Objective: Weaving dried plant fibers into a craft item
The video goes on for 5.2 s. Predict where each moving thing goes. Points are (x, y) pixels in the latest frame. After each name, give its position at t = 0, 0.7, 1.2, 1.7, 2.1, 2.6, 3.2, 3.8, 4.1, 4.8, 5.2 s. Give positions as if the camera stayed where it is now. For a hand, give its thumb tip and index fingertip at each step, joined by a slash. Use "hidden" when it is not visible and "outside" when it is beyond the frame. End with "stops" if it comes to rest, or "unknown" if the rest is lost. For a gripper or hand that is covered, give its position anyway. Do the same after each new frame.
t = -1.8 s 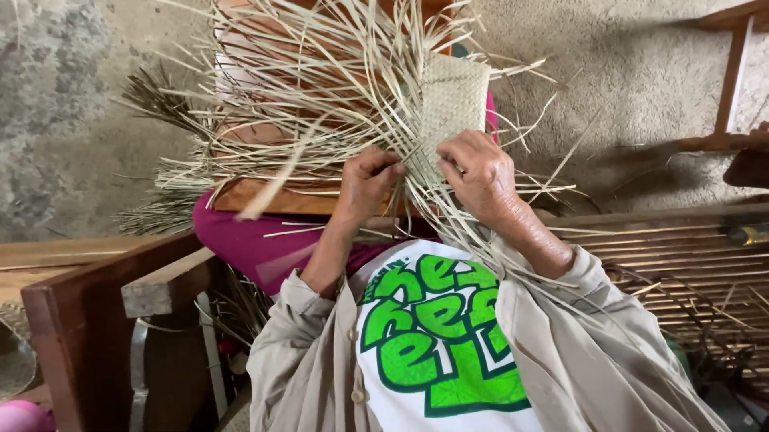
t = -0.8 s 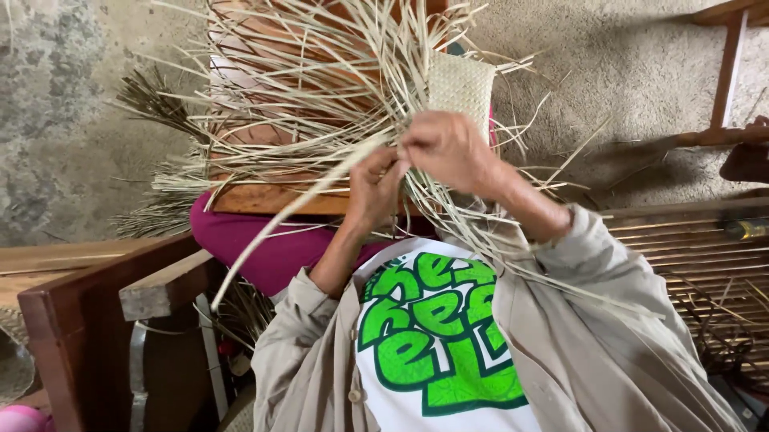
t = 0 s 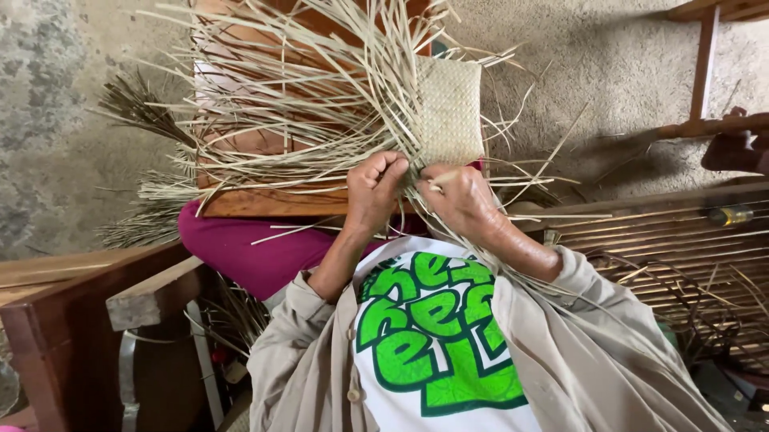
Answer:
partly woven straw pouch with loose strands: (441, 114) (448, 104) (449, 111) (451, 111) (451, 106) (449, 110) (453, 113) (452, 98) (449, 92) (454, 118) (451, 126)
left hand: (407, 162)/(408, 161) (417, 163)/(415, 165) (416, 157)/(417, 160) (420, 158)/(421, 163) (426, 167)/(420, 164) (419, 160)/(419, 167) (429, 164)/(425, 166) (424, 158)/(428, 157) (431, 156)/(436, 149) (424, 161)/(422, 160) (432, 170)/(421, 160)
right hand: (423, 188)/(420, 179) (417, 164)/(410, 145) (424, 193)/(433, 187) (435, 174)/(439, 173) (435, 160)/(423, 151) (427, 176)/(437, 175) (443, 182)/(451, 182) (437, 147)/(434, 152) (425, 143)/(435, 147) (482, 187)/(450, 180) (444, 219)/(429, 214)

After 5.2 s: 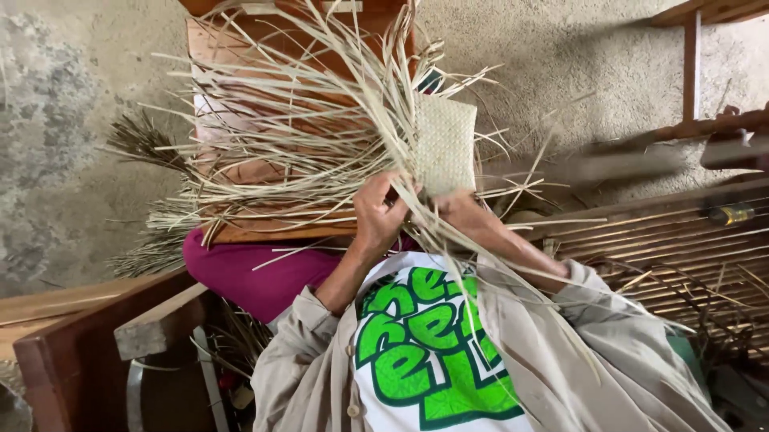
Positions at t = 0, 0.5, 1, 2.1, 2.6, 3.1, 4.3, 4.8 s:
partly woven straw pouch with loose strands: (437, 142) (431, 139) (428, 139) (426, 128) (426, 134) (430, 131) (433, 120) (433, 122)
left hand: (422, 185)/(410, 176) (311, 104)/(270, 95) (397, 177)/(395, 192) (395, 169)/(391, 174) (395, 158)/(392, 175) (398, 210)/(399, 217) (400, 184)/(401, 175) (398, 183)/(401, 179)
right hand: (437, 232)/(423, 227) (410, 213)/(437, 227) (403, 213)/(420, 227) (386, 188)/(384, 182) (402, 192)/(417, 192) (411, 188)/(427, 203) (389, 176)/(398, 172) (395, 186)/(400, 185)

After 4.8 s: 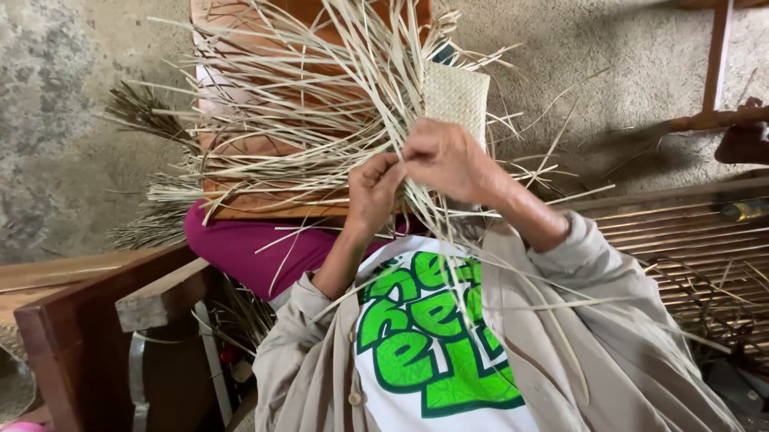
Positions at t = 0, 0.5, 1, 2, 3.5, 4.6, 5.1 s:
partly woven straw pouch with loose strands: (447, 103) (448, 114) (452, 115) (459, 112) (461, 118) (457, 118) (454, 105)
left hand: (407, 167)/(410, 163) (409, 161)/(412, 165) (420, 167)/(422, 163) (424, 166)/(428, 170) (429, 164)/(431, 174) stops
right hand: (404, 170)/(409, 169) (431, 181)/(421, 175) (440, 188)/(431, 187) (427, 179)/(428, 180) (436, 187)/(437, 177) (448, 185)/(454, 184) (438, 160)/(437, 156)

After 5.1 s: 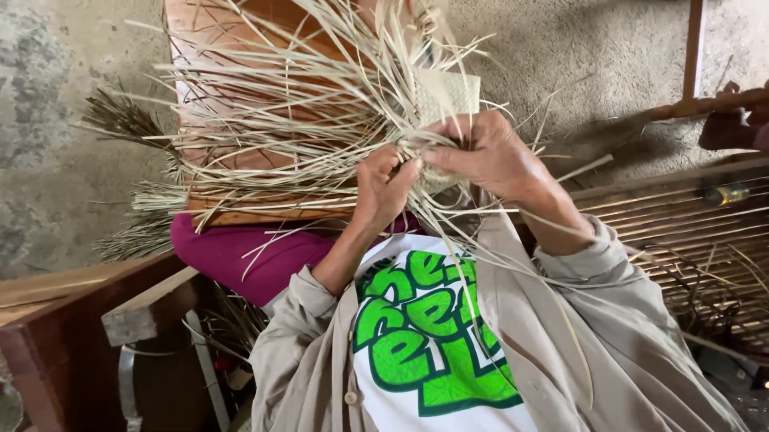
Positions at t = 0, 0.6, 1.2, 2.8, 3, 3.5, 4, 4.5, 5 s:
partly woven straw pouch with loose strands: (437, 103) (442, 103) (442, 113) (407, 106) (404, 105) (395, 90) (404, 98) stops
left hand: (419, 162)/(414, 172) (427, 161)/(426, 166) (421, 157)/(410, 161) (383, 139)/(375, 145) (380, 140)/(377, 144) (379, 139)/(364, 138) (391, 146)/(384, 140) (381, 151)/(376, 150) (386, 151)/(380, 151)
right hand: (423, 158)/(422, 155) (424, 156)/(431, 147) (457, 155)/(451, 172) (419, 193)/(421, 194) (421, 207)/(439, 205) (370, 145)/(361, 132) (383, 152)/(373, 138) (379, 157)/(384, 154) (383, 157)/(374, 146)

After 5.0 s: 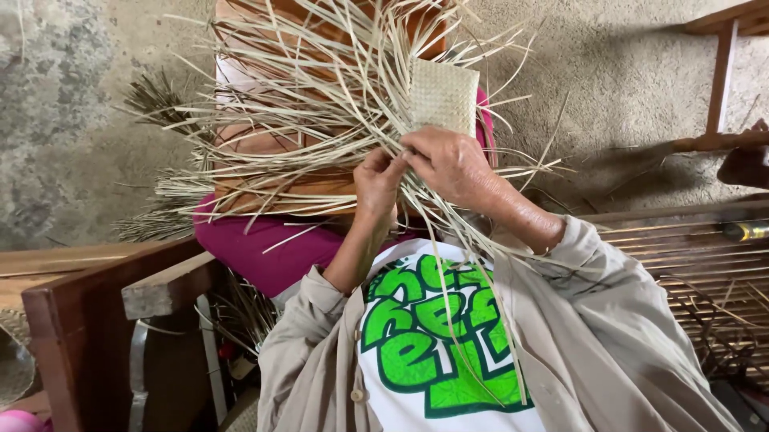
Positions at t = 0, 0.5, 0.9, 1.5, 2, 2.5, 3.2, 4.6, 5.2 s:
partly woven straw pouch with loose strands: (436, 103) (440, 110) (442, 118) (441, 109) (435, 108) (437, 114) (445, 99) (457, 108) (454, 106)
left hand: (411, 150)/(405, 150) (408, 149)/(404, 151) (418, 142)/(410, 153) (414, 207)/(411, 211) (400, 148)/(396, 157) (401, 166)/(400, 165) (410, 172)/(411, 162) (423, 162)/(426, 159) (424, 161)/(425, 157)
right hand: (409, 155)/(401, 144) (390, 174)/(394, 172) (374, 273)/(344, 258) (426, 174)/(427, 172) (458, 101)/(481, 68) (462, 117)/(479, 85) (402, 161)/(406, 156) (446, 168)/(443, 175) (443, 166)/(445, 165)

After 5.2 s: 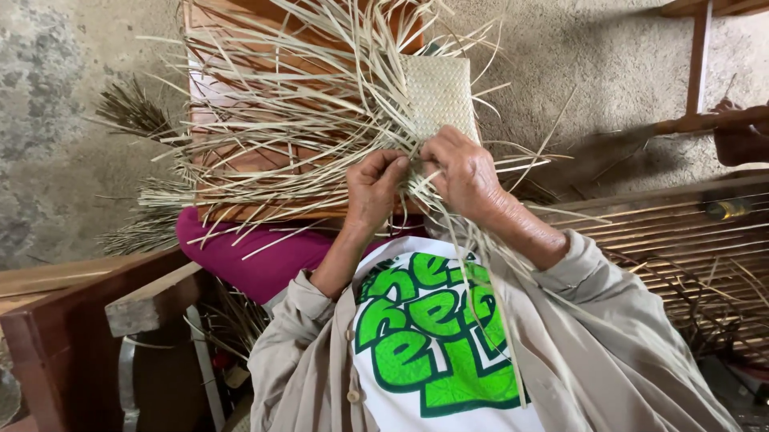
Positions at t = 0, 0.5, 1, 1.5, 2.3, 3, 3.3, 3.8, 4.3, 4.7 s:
partly woven straw pouch with loose strands: (433, 102) (432, 101) (434, 100) (435, 106) (441, 107) (444, 100) (444, 106) (446, 111) (447, 102) (439, 95)
left hand: (405, 160)/(406, 156) (408, 160)/(408, 156) (408, 159)/(406, 161) (403, 156)/(407, 159) (417, 160)/(413, 169) (420, 159)/(415, 166) (415, 156)/(416, 163) (425, 162)/(417, 172) (433, 164)/(425, 169) (418, 151)/(410, 167)
right hand: (425, 164)/(427, 162) (423, 168)/(425, 170) (422, 159)/(399, 151) (413, 182)/(421, 179) (426, 172)/(438, 176) (418, 161)/(415, 156) (430, 181)/(426, 166) (438, 179)/(451, 181) (432, 157)/(423, 155) (436, 138)/(434, 138)

